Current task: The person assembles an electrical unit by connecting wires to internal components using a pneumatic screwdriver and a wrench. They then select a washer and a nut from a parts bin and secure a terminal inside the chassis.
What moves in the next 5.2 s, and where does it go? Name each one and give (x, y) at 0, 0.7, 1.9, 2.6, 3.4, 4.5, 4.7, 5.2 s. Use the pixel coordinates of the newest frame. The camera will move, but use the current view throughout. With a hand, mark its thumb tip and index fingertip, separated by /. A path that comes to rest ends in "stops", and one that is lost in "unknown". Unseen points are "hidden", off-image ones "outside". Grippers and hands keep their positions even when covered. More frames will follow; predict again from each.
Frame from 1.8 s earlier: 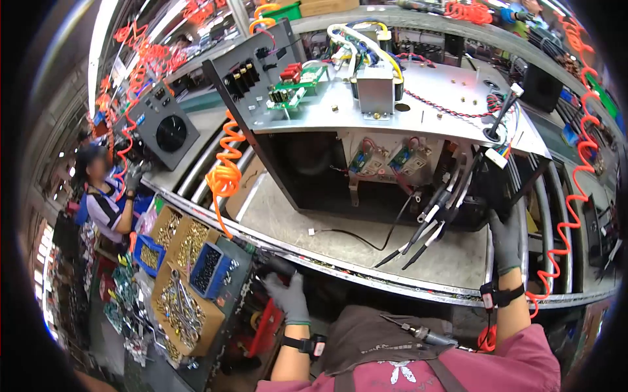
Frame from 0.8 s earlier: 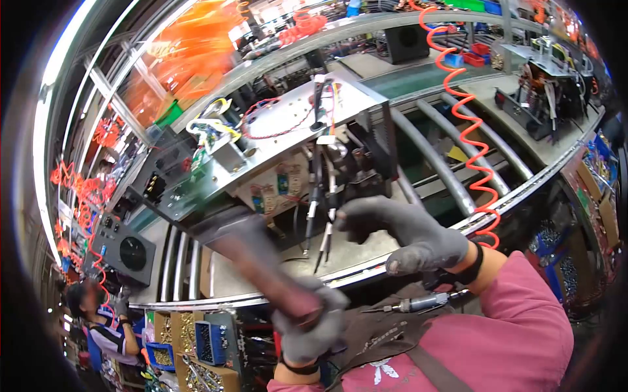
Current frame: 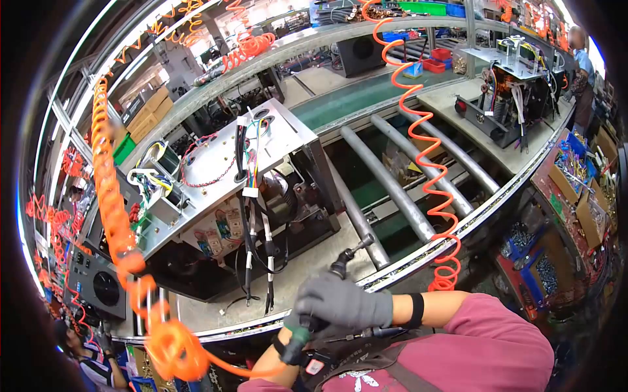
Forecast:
black and green pneumatic angle wrench: (319, 299) (319, 282) (309, 278) (315, 274) (315, 271) (312, 271) (310, 273) (279, 332)
orange coiled air hose: (137, 279) (203, 274) (177, 278) (180, 271) (189, 269) (201, 251) (201, 258) (116, 278)
black electrical chassis with silver top: (221, 206) (225, 207) (227, 206) (227, 204) (235, 203) (236, 197) (235, 196) (235, 204)
left hand: (343, 301)/(343, 279) (308, 249)/(313, 253) (309, 255)/(312, 256) (313, 251)/(314, 252) (313, 243)/(314, 245) (312, 244)/(313, 246) (310, 244)/(314, 247) (281, 317)/(300, 318)
right hand: (315, 329)/(301, 306) (325, 212)/(332, 176) (326, 214)/(332, 175) (325, 213)/(333, 176) (329, 213)/(336, 179) (329, 210)/(336, 179) (330, 210)/(336, 179) (333, 228)/(328, 213)

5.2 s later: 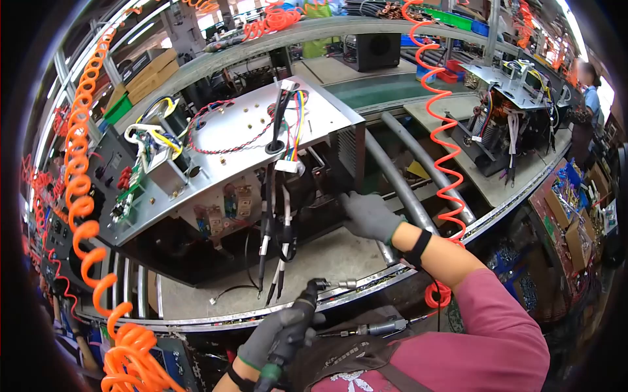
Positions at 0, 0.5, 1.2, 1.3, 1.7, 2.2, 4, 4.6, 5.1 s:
black and green pneumatic angle wrench: (292, 331) (301, 343) (271, 347) (258, 344) (220, 358) (196, 340) (208, 343) stops
orange coiled air hose: (90, 255) (83, 173) (101, 220) (108, 223) (100, 233) (139, 248) (97, 249) stops
black electrical chassis with silver top: (235, 181) (232, 182) (232, 182) (232, 182) (232, 182) (232, 182) (201, 194) (195, 198) (190, 201)
silver wrench: hidden hidden hidden hidden hidden hidden (271, 334) (314, 253) (300, 288)
left hand: (297, 313)/(313, 315) (298, 343)/(312, 349) (257, 356)/(248, 341) (254, 365)/(233, 349) (202, 348)/(192, 345) (198, 336)/(186, 334) (270, 327)/(268, 313) (308, 232)/(307, 241) (288, 262)/(292, 263)
right hand: (349, 219)/(344, 203) (333, 296)/(317, 271) (319, 340)/(299, 326) (306, 343)/(285, 327) (260, 369)/(240, 353) (365, 235)/(355, 223) (269, 138)/(272, 134) (257, 149)/(260, 142) (252, 147)/(255, 140)

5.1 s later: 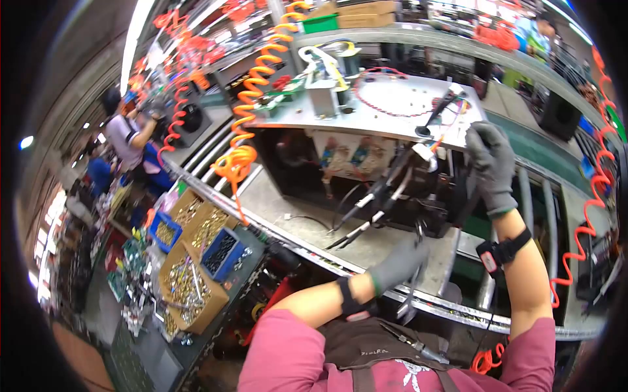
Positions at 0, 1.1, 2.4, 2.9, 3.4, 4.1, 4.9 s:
orange coiled air hose: (243, 127) (254, 136) (303, 9) stops
black electrical chassis with silver top: (358, 137) (356, 132) (245, 105) hidden hidden hidden hidden
red coiled air hose: (594, 211) (594, 211) (594, 211) (594, 211) (594, 211) (611, 231) hidden
left hand: (424, 247)/(423, 250) (270, 145)/(267, 144) (292, 177)/(292, 162) unknown
right hand: (470, 134)/(472, 130) (453, 140)/(456, 133) (406, 202)/(401, 197) unknown

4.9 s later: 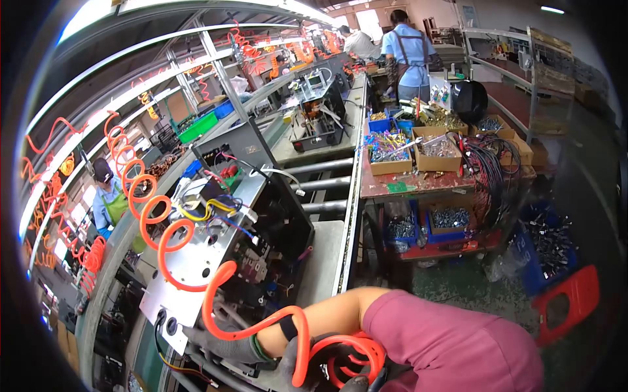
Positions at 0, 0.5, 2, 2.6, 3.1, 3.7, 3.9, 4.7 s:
black electrical chassis with silver top: (231, 250) (193, 320) (184, 359) (194, 354) (182, 368) stops
red coiled air hose: (221, 289) (289, 254) (275, 296) stops
left hand: (359, 379)/(309, 341) (269, 387)/(228, 375) outside unknown
right hand: (207, 309)/(188, 324) (206, 185)/(186, 273) (241, 240)/(236, 226) (206, 255)/(213, 244) (236, 387)/(227, 384) outside outside outside

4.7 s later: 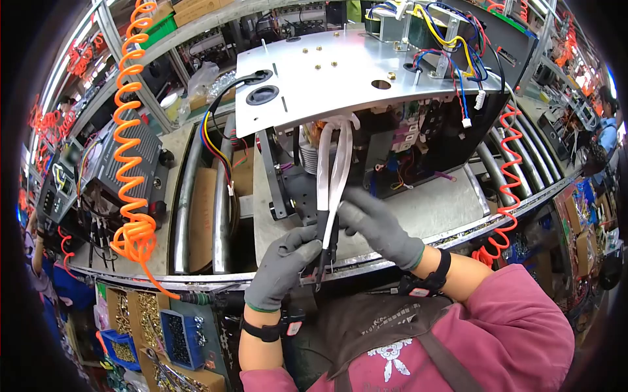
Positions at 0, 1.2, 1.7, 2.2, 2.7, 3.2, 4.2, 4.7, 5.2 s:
white sleeved cable with black tip: (339, 186) (397, 139) (449, 160) stops
white sleeved cable with black tip: (324, 191) (382, 187) (393, 184) (368, 177) stops
left hand: (315, 244)/(321, 230) (371, 209)/(365, 206) (378, 207)/(371, 200) (345, 151)/(336, 136) (339, 146)/(337, 126) (348, 140)/(342, 119) (363, 122)/(372, 111) (363, 118)/(363, 105) (394, 137)/(384, 117)
right hand: (338, 209)/(329, 205) (420, 152)/(413, 142) (383, 252)/(376, 264) (345, 185)/(340, 163) (338, 171)/(338, 151) (348, 159)/(343, 145) (370, 150)/(364, 132) (371, 154)/(367, 133) (398, 140)/(385, 127)

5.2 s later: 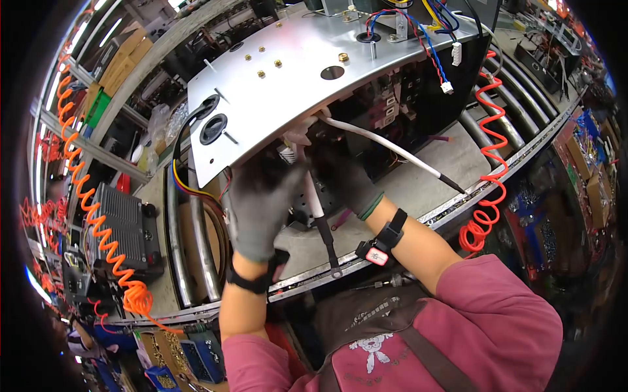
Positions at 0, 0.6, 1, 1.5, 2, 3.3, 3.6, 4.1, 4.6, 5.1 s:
white sleeved cable with black tip: (316, 208) (285, 199) (290, 203) (294, 156) hidden hidden hidden hidden hidden hidden
left hand: (301, 163)/(287, 142) (321, 233)/(311, 208) (306, 220)/(300, 191) (261, 153)/(248, 132) (262, 144)/(244, 128) (300, 105)/(313, 86) (299, 107)/(320, 85) (315, 116)/(303, 95) (280, 309)/(256, 296) outside
right hand: (331, 145)/(313, 135) (330, 155)/(316, 148) (334, 264)/(329, 256) (304, 191)/(301, 179) (314, 177)/(314, 153) (360, 144)/(357, 122) (360, 138)/(361, 116) (337, 150)/(333, 130) (336, 156)/(319, 149) (302, 165)/(299, 156)

